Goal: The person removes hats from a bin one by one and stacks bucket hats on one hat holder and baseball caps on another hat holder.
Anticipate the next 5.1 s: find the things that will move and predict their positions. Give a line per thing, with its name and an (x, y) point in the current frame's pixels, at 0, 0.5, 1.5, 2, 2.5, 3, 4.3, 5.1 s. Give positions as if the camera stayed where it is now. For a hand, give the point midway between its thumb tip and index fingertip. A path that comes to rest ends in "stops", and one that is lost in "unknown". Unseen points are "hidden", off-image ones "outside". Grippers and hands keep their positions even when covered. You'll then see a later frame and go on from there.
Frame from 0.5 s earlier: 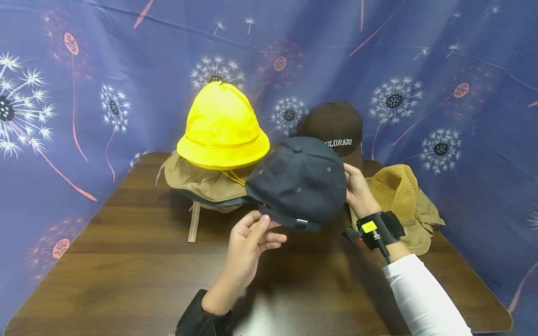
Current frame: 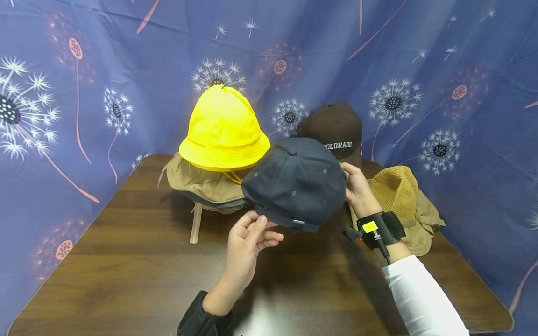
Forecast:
dark navy Colorado baseball cap: (296, 182) (310, 156) (314, 166) (312, 173) (325, 203) (339, 173) (335, 130) (333, 140)
left hand: (270, 220) (267, 169) (328, 177) (318, 177) (316, 186) (321, 159) (315, 139) (316, 151)

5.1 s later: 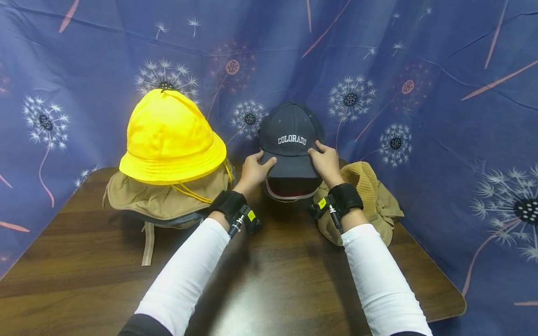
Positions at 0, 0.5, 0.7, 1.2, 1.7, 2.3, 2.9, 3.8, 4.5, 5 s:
khaki bucket hat with woven straw crown: (364, 194) (364, 194) (364, 194) (364, 194) (364, 194) (364, 194) (363, 207) (358, 214) (356, 223) (358, 229)
left hand: (273, 153) (273, 153) (273, 154) (268, 166) (307, 223) (320, 204) (323, 208) (328, 220) (329, 225) (327, 228)
right hand: (320, 143) (320, 142) (321, 141) (335, 150) (374, 169) (403, 198) (401, 208) (390, 225) (395, 231) unknown

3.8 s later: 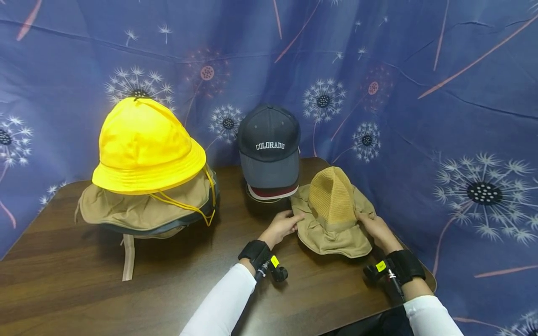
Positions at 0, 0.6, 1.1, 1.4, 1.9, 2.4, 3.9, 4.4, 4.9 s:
khaki bucket hat with woven straw crown: (334, 207) (332, 216) (334, 221) (334, 222) (337, 227) (360, 223) (316, 193) (286, 204) (261, 195)
left hand: (309, 217) (310, 222) (309, 225) (307, 223) (310, 222) (331, 215) (275, 213) (264, 254) (228, 209)

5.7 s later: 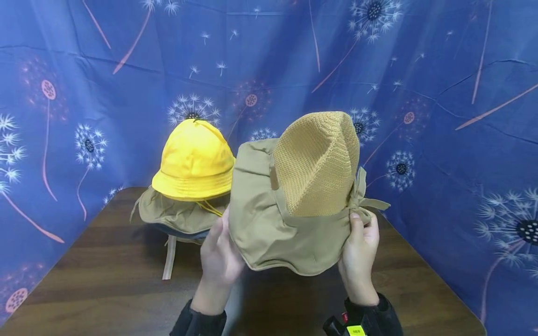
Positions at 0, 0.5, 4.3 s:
khaki bucket hat with woven straw crown: (304, 187) (301, 182) (250, 194)
left hand: (238, 203) (265, 224) (167, 163)
right hand: (360, 212) (350, 216) (322, 190)

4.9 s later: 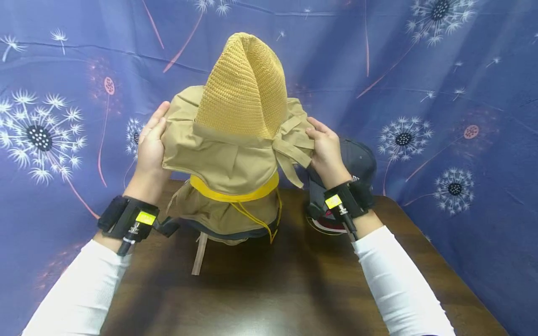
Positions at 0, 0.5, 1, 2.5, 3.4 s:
khaki bucket hat with woven straw crown: hidden (230, 139) (231, 151) (233, 168) hidden

